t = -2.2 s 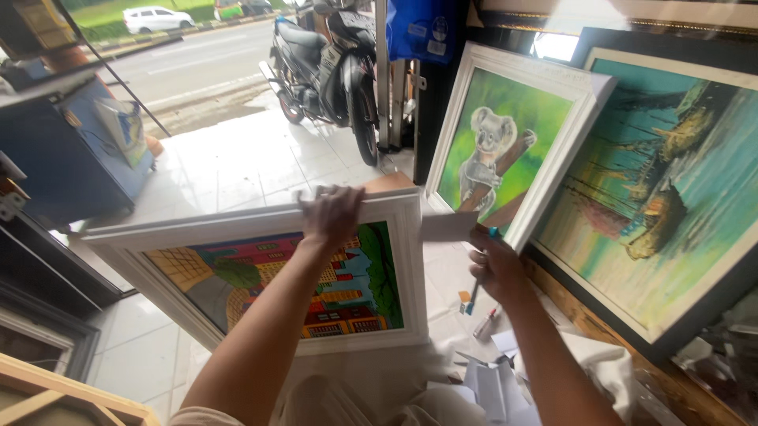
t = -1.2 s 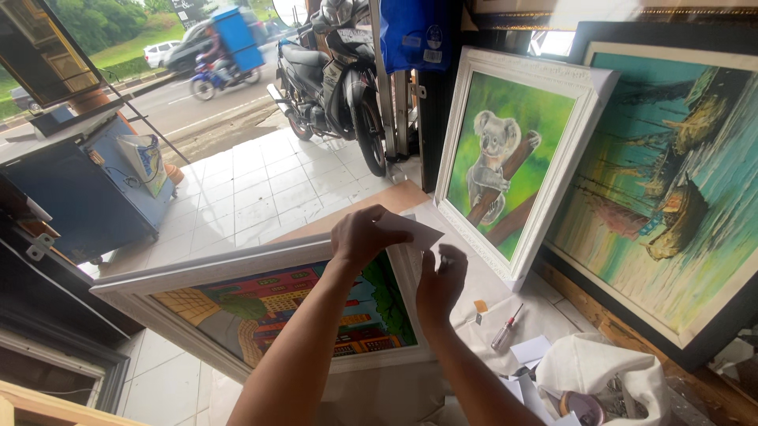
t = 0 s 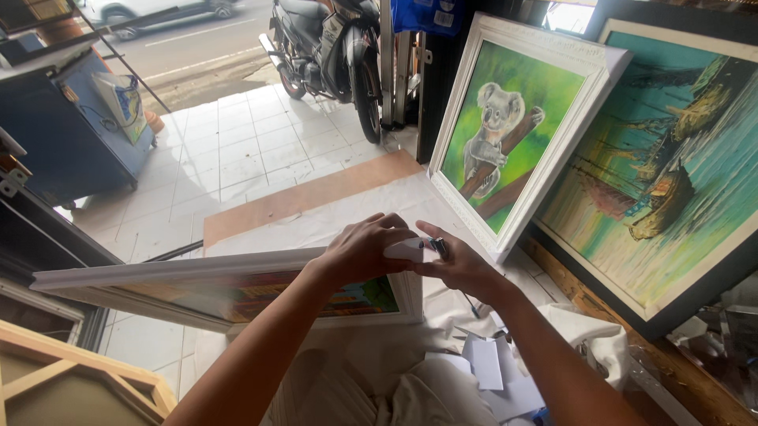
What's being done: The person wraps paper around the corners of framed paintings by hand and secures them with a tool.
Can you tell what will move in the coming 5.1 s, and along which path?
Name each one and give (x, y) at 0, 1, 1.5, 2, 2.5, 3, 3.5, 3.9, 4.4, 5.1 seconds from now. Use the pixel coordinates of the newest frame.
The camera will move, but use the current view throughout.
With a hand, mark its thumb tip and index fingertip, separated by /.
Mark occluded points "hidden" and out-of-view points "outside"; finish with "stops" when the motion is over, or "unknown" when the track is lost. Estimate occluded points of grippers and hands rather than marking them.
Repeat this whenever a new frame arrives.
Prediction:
white-framed colorful cityscape painting: (267, 293) (249, 349) (253, 347) (255, 345) (257, 341) (236, 301) (252, 281) (253, 270) stops
metal stapler with blue tips: (448, 260) (429, 338) (427, 341) (428, 334) (440, 304) (451, 275) (440, 255) (427, 230) (418, 222) (420, 228)
white paper piece: (405, 250) (415, 377) (416, 379) (417, 377) (421, 373) (407, 284) (404, 240) (397, 207) (393, 191) (395, 194)
left hand: (410, 272)/(415, 242) (389, 378)/(409, 350) (392, 376)/(407, 354) (388, 378)/(408, 352) (397, 375)/(406, 348) (402, 301)/(389, 293) (400, 245)/(382, 241) (396, 208)/(380, 205) (396, 198)/(379, 194) (390, 200)/(376, 196)
right hand: (417, 271)/(418, 226) (409, 376)/(425, 324) (415, 382)/(426, 327) (410, 378)/(423, 322) (412, 374)/(418, 330) (434, 295)/(417, 265) (420, 227)/(412, 228) (410, 199)/(412, 208) (402, 183)/(409, 208) (405, 194)/(408, 204)

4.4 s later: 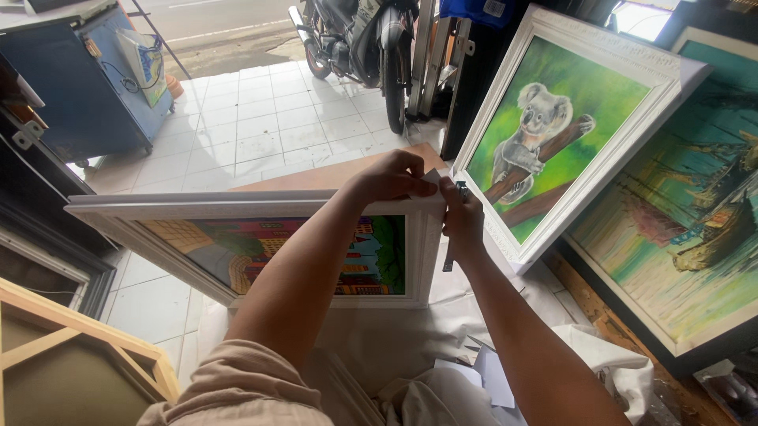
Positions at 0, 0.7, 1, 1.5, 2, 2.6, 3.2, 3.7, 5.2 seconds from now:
white-framed colorful cityscape painting: (284, 251) (284, 253) (286, 252) (290, 250) (290, 251) (282, 253) (286, 247) (284, 278) (255, 310)
metal stapler with blue tips: (455, 220) (455, 226) (456, 226) (456, 228) (459, 224) (471, 221) (449, 188) (463, 256) (424, 312)
white paper piece: (432, 185) (434, 188) (433, 188) (435, 188) (437, 185) (440, 187) (434, 186) (434, 261) (423, 336)
left hand: (434, 193)/(415, 186) (428, 194)/(413, 188) (428, 197)/(413, 190) (430, 195)/(415, 189) (433, 195)/(419, 190) (437, 190)/(420, 187) (429, 190)/(421, 182) (432, 280)/(419, 249) (424, 354)/(411, 317)
right hand: (443, 178)/(446, 204) (445, 189)/(446, 200) (448, 183)/(445, 200) (446, 190)/(445, 200) (449, 183)/(447, 200) (451, 201)/(458, 177) (425, 199)/(431, 180) (443, 275)/(440, 248) (430, 355)/(406, 302)

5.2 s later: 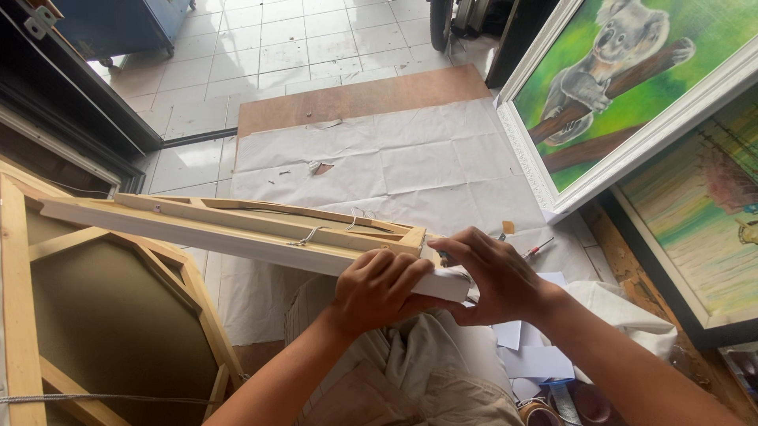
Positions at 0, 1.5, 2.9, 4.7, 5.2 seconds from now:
white-framed colorful cityscape painting: (261, 237) (300, 179) (436, 118) (333, 149) (346, 147)
metal stapler with blue tips: (448, 258) (494, 157) (662, 148) (475, 301) (479, 323)
white paper piece: (443, 284) (457, 157) hidden hidden hidden
left hand: (442, 304)/(432, 263) (407, 176)/(421, 118) outside (424, 46)/(394, 5) unknown
right hand: (447, 303)/(429, 245) (459, 168)/(464, 145) (630, 147)/(655, 112) (459, 280)/(465, 284) (479, 327)/(476, 318)

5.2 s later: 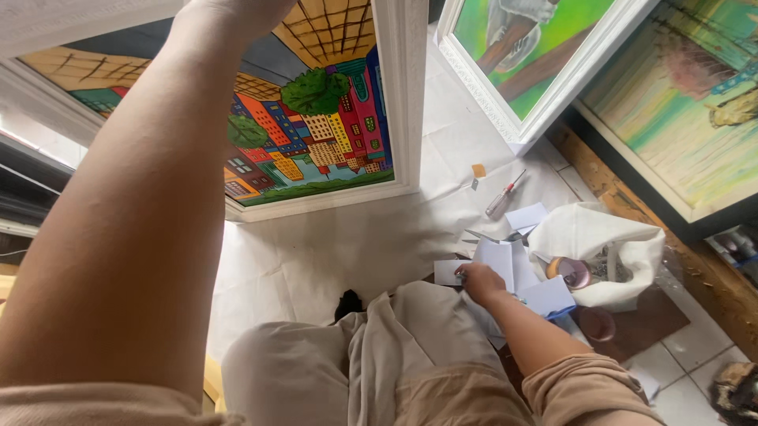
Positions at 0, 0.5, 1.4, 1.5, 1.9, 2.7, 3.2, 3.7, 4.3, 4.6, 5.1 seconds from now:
white-framed colorful cityscape painting: (260, 115) (276, 112) (291, 104) (289, 106) (274, 106) (241, 105) (246, 127) (239, 122) (232, 132) (222, 130) (206, 142)
metal stapler with blue tips: (463, 275) (526, 283) (527, 248) (526, 248) (532, 262) (569, 213) (447, 76) (448, 64) (417, 17) (425, 16) (473, 50)
white paper piece: hidden hidden hidden hidden (486, 277) (513, 169) outside outside outside outside outside
white paper piece: (450, 272) (466, 260) (484, 225) (482, 226) (487, 224) hidden hidden hidden hidden hidden hidden
right hand: (464, 279)/(459, 271) (480, 275)/(481, 255) (490, 258)/(486, 252) (488, 262)/(483, 250) (489, 269)/(495, 262) (551, 167)/(554, 162) (440, 2)/(441, 3) outside outside outside (418, 12)/outside

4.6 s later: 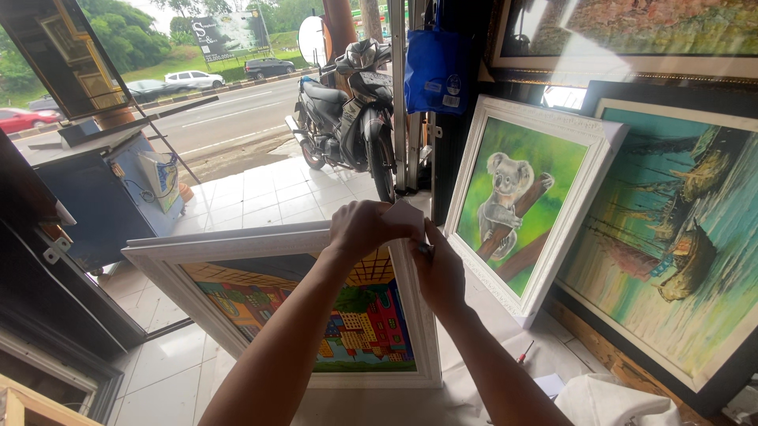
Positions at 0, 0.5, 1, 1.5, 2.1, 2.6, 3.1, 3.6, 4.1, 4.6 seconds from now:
white-framed colorful cityscape painting: (310, 314) (303, 321) (275, 368) (292, 406) (308, 402) (305, 402) (300, 401) (305, 320) (308, 303) (300, 307)
metal stapler with blue tips: (424, 250) (451, 268) (497, 353) (479, 373) (493, 403) (498, 395) (532, 368) (486, 285) (455, 255) (450, 251)
white paper piece: (406, 218) (413, 236) (449, 331) (470, 420) outside outside (480, 422) (440, 268) (422, 225) (418, 223)
left hand: (416, 230)/(397, 222) (422, 247)/(418, 219) (453, 350)/(443, 322) (452, 413)/(456, 385) (455, 409)/(460, 400) (469, 407)/(459, 398) (466, 420)/(454, 387) (442, 275)/(432, 268) (426, 225)/(400, 227) (423, 221)/(402, 222)
right hand: (409, 243)/(424, 222) (419, 252)/(428, 239) (486, 342)/(462, 317) (487, 383)/(470, 357) (482, 423)/(471, 374) (501, 425)/(466, 368) (464, 410)/(462, 376) (468, 257)/(449, 258) (434, 212)/(440, 226) (437, 204)/(439, 222)

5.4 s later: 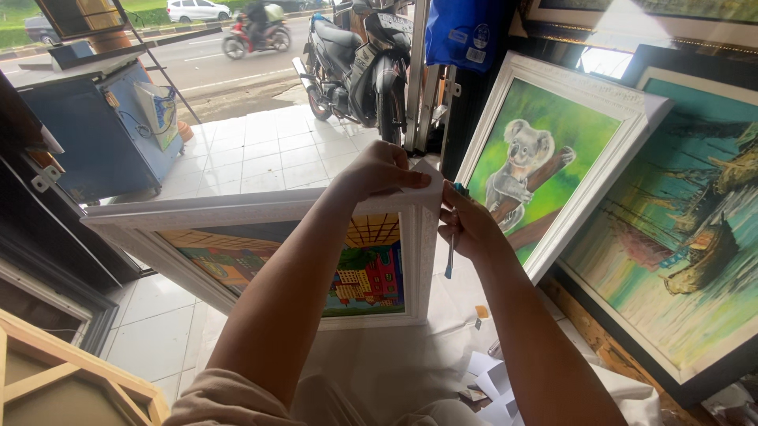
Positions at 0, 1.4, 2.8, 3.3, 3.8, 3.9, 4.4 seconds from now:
white-framed colorful cityscape painting: (290, 263) (292, 262) (291, 259) (297, 257) (284, 304) (274, 313) (275, 348)
metal stapler with blue tips: (455, 227) (458, 221) (449, 180) (450, 176) (480, 252) (468, 262) (451, 332)
white paper piece: (424, 183) (424, 179) (427, 179) (432, 179) (443, 278) (447, 302) (455, 357)
left hand: (426, 184)/(406, 182) (431, 180)/(408, 178) (423, 196)/(420, 165) (447, 215)/(418, 166) (455, 295)/(422, 266) (460, 321)/(424, 291) (478, 381)/(430, 340)
right hand: (442, 185)/(440, 189) (438, 174)/(443, 180) (424, 188)/(429, 163) (420, 189)/(424, 169) (465, 242)/(456, 219) (460, 269)/(445, 238) (482, 363)/(430, 323)

